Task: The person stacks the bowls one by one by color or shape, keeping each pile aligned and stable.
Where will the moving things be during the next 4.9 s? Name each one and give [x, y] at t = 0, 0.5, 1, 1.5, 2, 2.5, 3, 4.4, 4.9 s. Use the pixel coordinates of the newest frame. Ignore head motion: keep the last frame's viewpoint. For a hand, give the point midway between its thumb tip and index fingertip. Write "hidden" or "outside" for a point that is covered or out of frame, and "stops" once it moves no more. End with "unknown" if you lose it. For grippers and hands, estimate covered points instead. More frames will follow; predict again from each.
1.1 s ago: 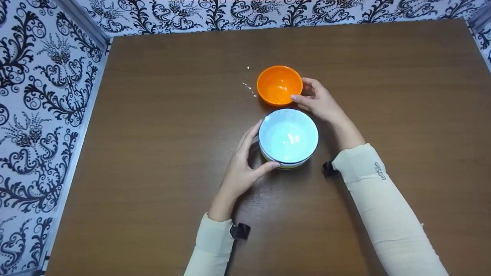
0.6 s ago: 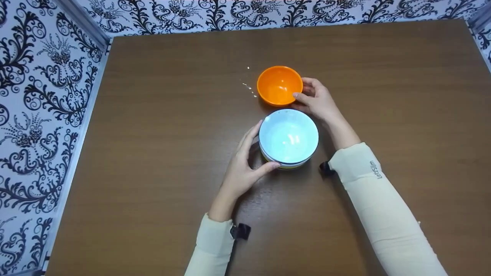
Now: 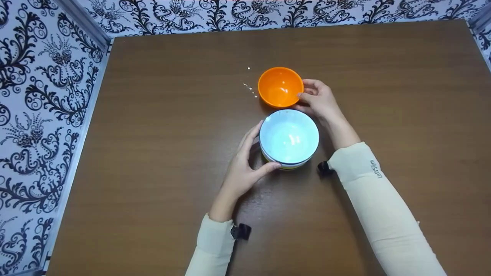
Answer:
orange plastic bowl: [281, 87] [284, 85] [290, 85] [293, 81] [294, 80] [292, 80] [289, 84] [291, 106] [292, 118]
left hand: [274, 143] [274, 143] [274, 143] [271, 141] [262, 130] [259, 110] [268, 103] [271, 118] [273, 128]
right hand: [301, 90] [304, 90] [309, 89] [314, 85] [315, 82] [314, 79] [311, 82] [315, 117] [316, 129]

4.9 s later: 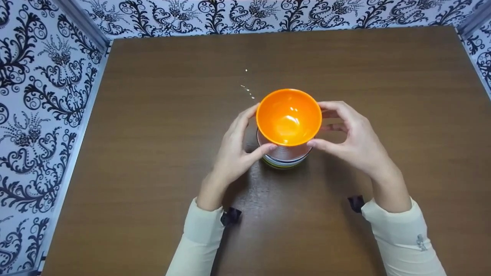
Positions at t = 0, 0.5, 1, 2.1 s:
orange plastic bowl: [288, 117] [289, 127] [288, 131] [286, 134]
left hand: [270, 127] [271, 134] [272, 138] [271, 140]
right hand: [312, 128] [310, 137] [309, 140] [308, 143]

